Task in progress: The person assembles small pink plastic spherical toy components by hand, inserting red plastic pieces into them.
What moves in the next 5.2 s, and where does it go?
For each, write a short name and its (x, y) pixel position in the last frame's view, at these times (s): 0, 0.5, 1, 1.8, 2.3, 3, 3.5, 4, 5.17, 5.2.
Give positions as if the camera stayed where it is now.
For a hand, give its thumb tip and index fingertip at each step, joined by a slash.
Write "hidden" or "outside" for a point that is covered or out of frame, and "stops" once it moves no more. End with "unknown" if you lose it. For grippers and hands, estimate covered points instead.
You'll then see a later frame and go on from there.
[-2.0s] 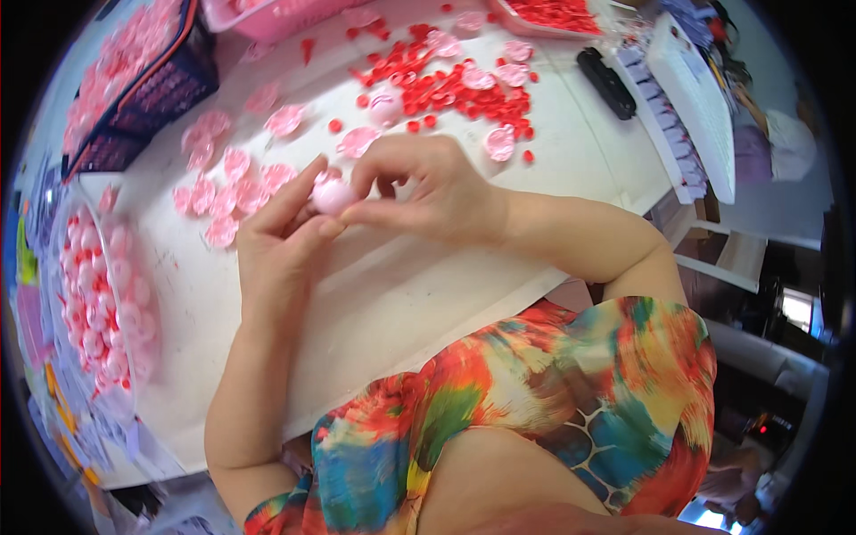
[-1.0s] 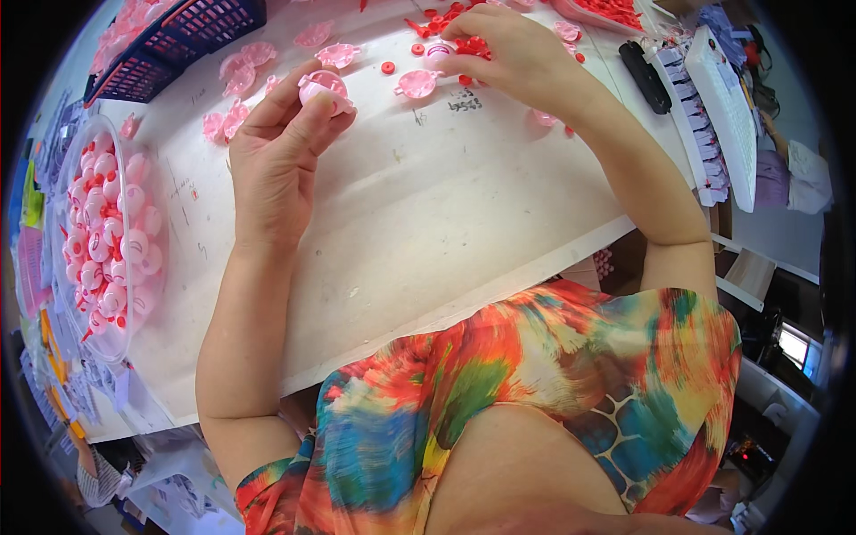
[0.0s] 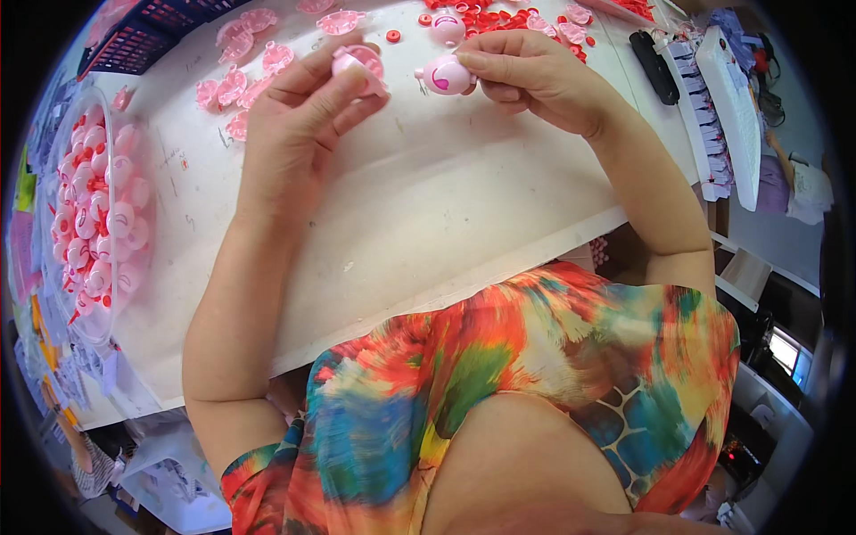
pink shell segment with printed smile: (447, 75) (444, 122) (434, 102) (417, 87) (407, 93) (411, 93) (397, 91) (407, 100) (384, 87) (384, 86)
pink shell segment with printed curve: (364, 63) (369, 62) (358, 60) (383, 84) (382, 86) (386, 89) (378, 81) (388, 89) (368, 74) (367, 74)
plain pink shell segment: (352, 72) (356, 71) (346, 69) (379, 99) (379, 103) (386, 106) (380, 97) (391, 107) (372, 94) (372, 94)
left hand: (352, 67)/(360, 42) (354, 66)/(360, 41) (345, 65)/(352, 40) (390, 112)/(383, 65) (392, 125)/(381, 69) (399, 131)/(392, 70) (394, 117)/(382, 66) (385, 110)/(381, 68) (363, 79)/(381, 61) (362, 78)/(380, 61)
right hand: (468, 57)/(453, 73) (451, 93)/(457, 92) (449, 96)/(443, 69) (431, 105)/(422, 58) (427, 115)/(413, 62) (427, 102)/(414, 75) (419, 90)/(409, 78) (431, 110)/(423, 84) (524, 47)/(523, 39) (524, 45)/(522, 38)

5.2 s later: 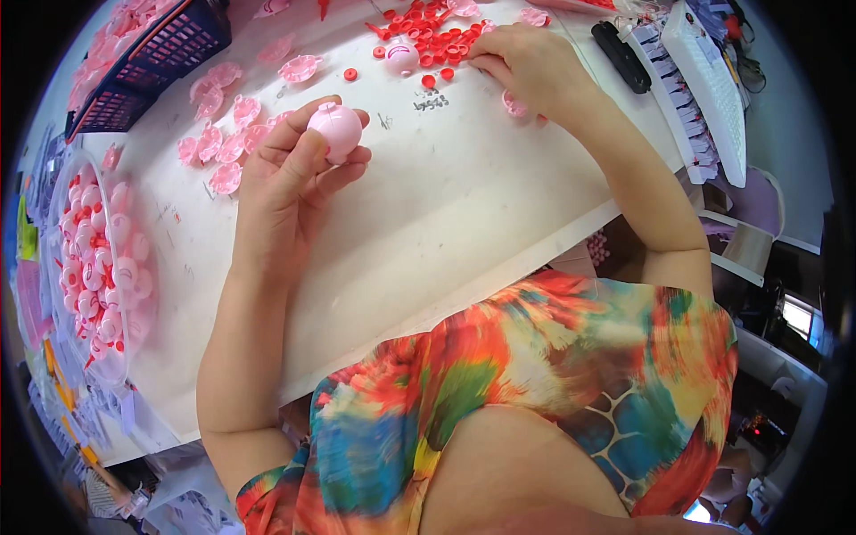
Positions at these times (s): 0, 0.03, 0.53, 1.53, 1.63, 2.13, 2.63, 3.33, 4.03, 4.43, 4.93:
pink shell segment with printed smile: (345, 128) (344, 128) (352, 125) (363, 139) (362, 141) (360, 156) (357, 165) (368, 168) (372, 172) (371, 174) (352, 154)
pink shell segment with printed curve: (326, 120) (326, 120) (332, 121) (363, 160) (365, 164) (366, 179) (365, 192) (375, 195) (381, 198) (378, 202) (359, 177)
plain pink shell segment: (333, 139) (332, 139) (342, 136) (360, 149) (362, 152) (360, 167) (358, 179) (374, 180) (377, 184) (378, 187) (356, 166)
small red plastic cap: hidden hidden hidden (386, 124) (384, 131) (381, 148) (385, 159) (399, 157) (398, 166) (393, 163) (369, 143)
left hand: (320, 128)/(339, 104) (319, 127)/(338, 104) (325, 127)/(342, 100) (362, 155)/(370, 116) (363, 159)/(373, 119) (364, 172)/(373, 140) (359, 179)/(374, 148) (358, 167)/(391, 151) (368, 180)/(390, 155) (357, 172)/(397, 155) (342, 169)/(368, 127)
right hand: (482, 62)/(481, 54) (482, 60)/(480, 52) (412, 134)/(415, 131) (398, 127)/(380, 111) (396, 137)/(379, 118) (396, 153)/(372, 135) (396, 165)/(376, 143) (410, 175)/(390, 143) (407, 176)/(387, 157) (405, 179)/(377, 149) (403, 122)/(388, 106)

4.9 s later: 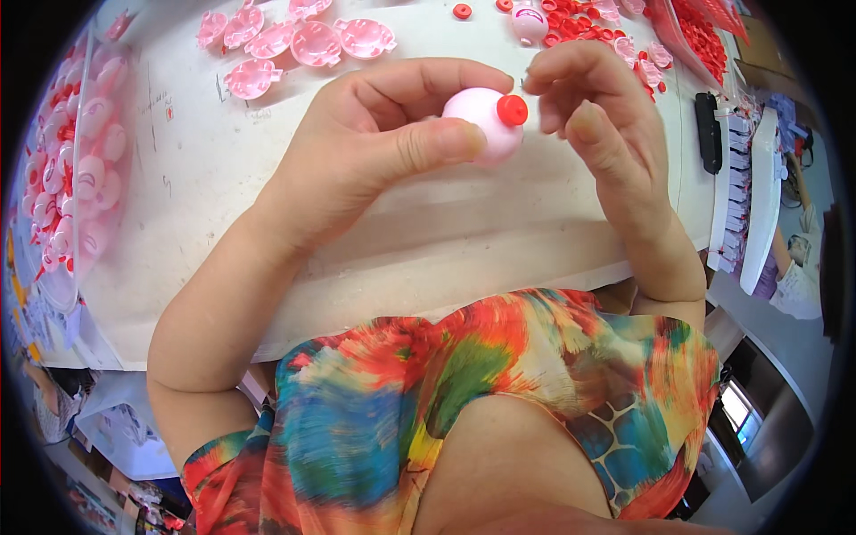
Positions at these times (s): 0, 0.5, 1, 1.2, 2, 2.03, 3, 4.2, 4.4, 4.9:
pink shell segment with printed smile: (483, 110) (476, 124) (468, 98) (460, 81) (483, 114) (481, 115) (459, 109) (452, 95) (443, 84) (446, 101)
pink shell segment with printed curve: (479, 142) (475, 152) (471, 125) (461, 109) (487, 137) (485, 139) (461, 131) (458, 115) (452, 105) (452, 122)
plain pink shell segment: (481, 127) (470, 141) (466, 114) (457, 98) (477, 127) (475, 128) (452, 121) (450, 106) (445, 96) (445, 113)
small red plastic cap: (512, 110) (511, 146) (499, 108) (489, 85) (485, 95) (485, 97) (481, 103) (474, 80) (460, 66) (469, 90)
left hand: (489, 132)/(498, 84) (464, 169)/(488, 101) (474, 135)/(482, 79) (472, 124)/(470, 57) (477, 164)/(494, 81) (478, 169)/(496, 84) (463, 149)/(467, 86) (461, 139)/(459, 66) (464, 129)/(450, 64) (462, 148)/(464, 76)
right hand: (583, 119)/(528, 73) (517, 107)/(470, 137) (508, 70)/(463, 111) (536, 50)/(459, 83) (523, 58)/(449, 97) (522, 59)/(446, 98) (488, 99)/(434, 93) (510, 62)/(435, 85) (504, 65)/(437, 89) (488, 76)/(433, 101)

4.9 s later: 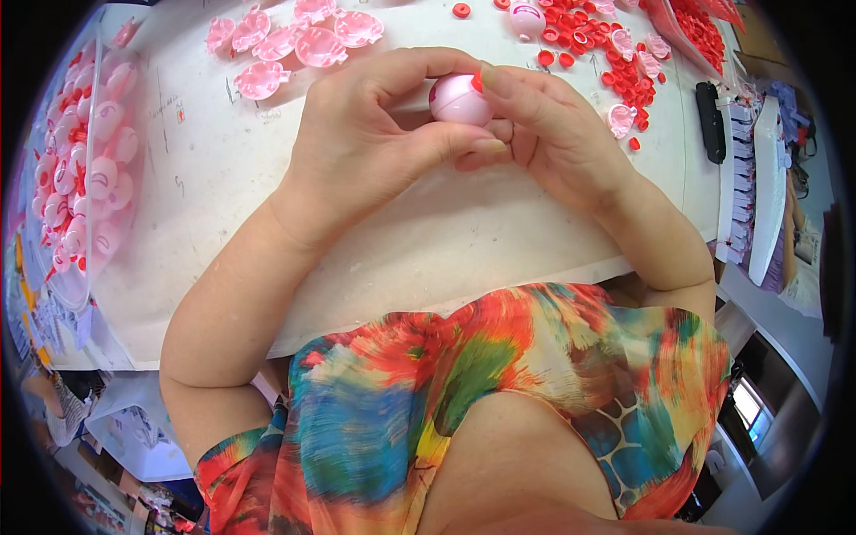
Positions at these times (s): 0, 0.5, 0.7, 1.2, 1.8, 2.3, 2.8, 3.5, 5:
pink shell segment with printed smile: (457, 94) (449, 68) (452, 69) (458, 83) (457, 94) (458, 98) (459, 88) (472, 134) (472, 134)
pink shell segment with printed curve: (464, 112) (463, 85) (461, 86) (466, 101) (462, 111) (462, 115) (443, 85) (408, 43) (455, 60)
plain pink shell segment: (457, 104) (455, 78) (452, 79) (457, 92) (453, 102) (453, 106) (443, 96) (406, 60) (485, 89)
small red plastic cap: (479, 83) (469, 49) (464, 46) (475, 73) (475, 92) (476, 101) (466, 82) (470, 133) (470, 133)
left hand: (474, 138)/(474, 70) (475, 110)/(463, 44) (474, 106)/(465, 36) (451, 121)/(466, 49) (467, 135)/(468, 67) (464, 135)/(469, 53) (465, 121)/(457, 54) (452, 77)/(442, 21) (436, 56)/(452, 26)
right hand: (497, 68)/(445, 94) (510, 66)/(445, 76) (508, 67)/(446, 75) (522, 58)/(450, 72) (507, 66)/(447, 76) (501, 71)/(446, 81) (515, 77)/(481, 74) (489, 79)/(485, 39) (490, 122)/(500, 78)

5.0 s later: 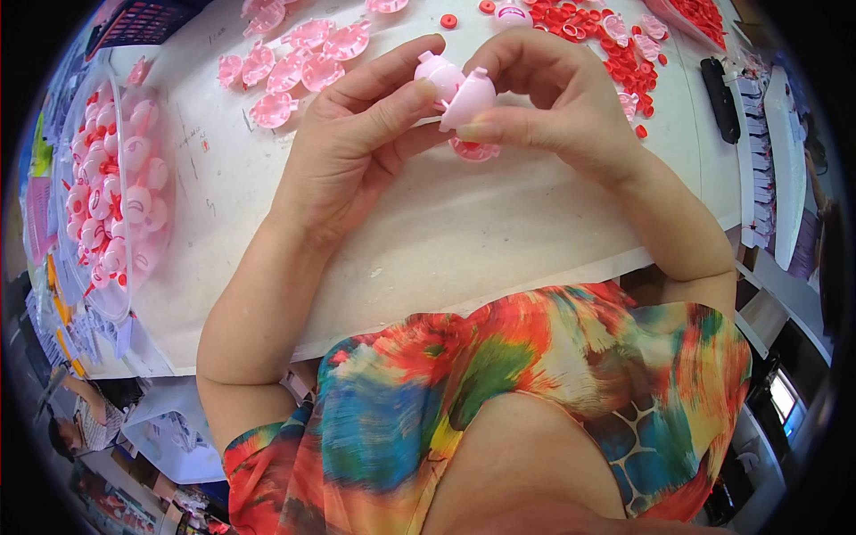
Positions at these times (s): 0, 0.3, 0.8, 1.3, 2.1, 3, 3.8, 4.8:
pink shell segment with printed smile: (475, 144) (475, 144) (475, 144) (475, 144) (475, 144) (475, 144) (452, 111) (472, 90)
pink shell segment with printed curve: (437, 76) (414, 68) (441, 82) (439, 88) (403, 60) (377, 60) (403, 75) (440, 88)
plain pink shell segment: (469, 100) (487, 95) (469, 84) (465, 91) (391, 54) (375, 47) (423, 79) (449, 77)
left hand: (414, 78)/(433, 41) (374, 63)/(409, 29) (418, 80)/(440, 47) (444, 115)/(440, 56) (424, 77)/(406, 28) (379, 59)/(380, 31) (436, 97)/(415, 40) (443, 108)/(442, 57)
right hand: (479, 132)/(483, 87) (495, 126)/(494, 89) (487, 86)/(464, 63) (484, 93)/(466, 71) (497, 101)/(484, 81) (529, 56)/(529, 35) (465, 122)/(469, 98) (489, 64)/(471, 77)

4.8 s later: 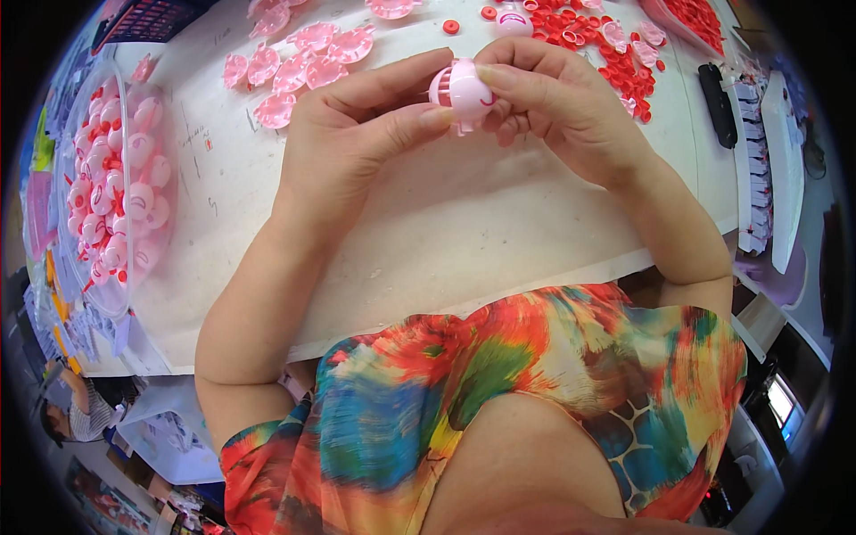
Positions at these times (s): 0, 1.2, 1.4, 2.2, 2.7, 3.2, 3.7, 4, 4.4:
pink shell segment with printed smile: (473, 94) (479, 108) (480, 111) (476, 103) (460, 92) (460, 115) (461, 86) (491, 79) (508, 58)
pink shell segment with printed curve: (443, 91) (448, 103) (449, 106) (447, 108) (439, 99) (397, 61) (300, 57) (330, 35) (344, 25)
plain pink shell segment: (451, 80) hidden hidden (451, 89) (444, 83) (407, 53) (314, 53) (315, 30) (329, 24)
left hand: (445, 110)/(445, 61) (457, 125)/(447, 66) (457, 129)/(447, 69) (452, 131)/(447, 70) (442, 125)/(445, 60) (416, 84)/(394, 26) (332, 63)/(310, 0) (303, 33)/outside (324, 33)/(333, 5)
right hand: (490, 68)/(472, 81) (496, 92)/(469, 95) (496, 93)/(469, 96) (494, 91)/(469, 92) (482, 91)/(469, 82) (505, 45)/(502, 44) (469, 106)/(472, 67) (508, 90)/(492, 60) (517, 69)/(501, 44)

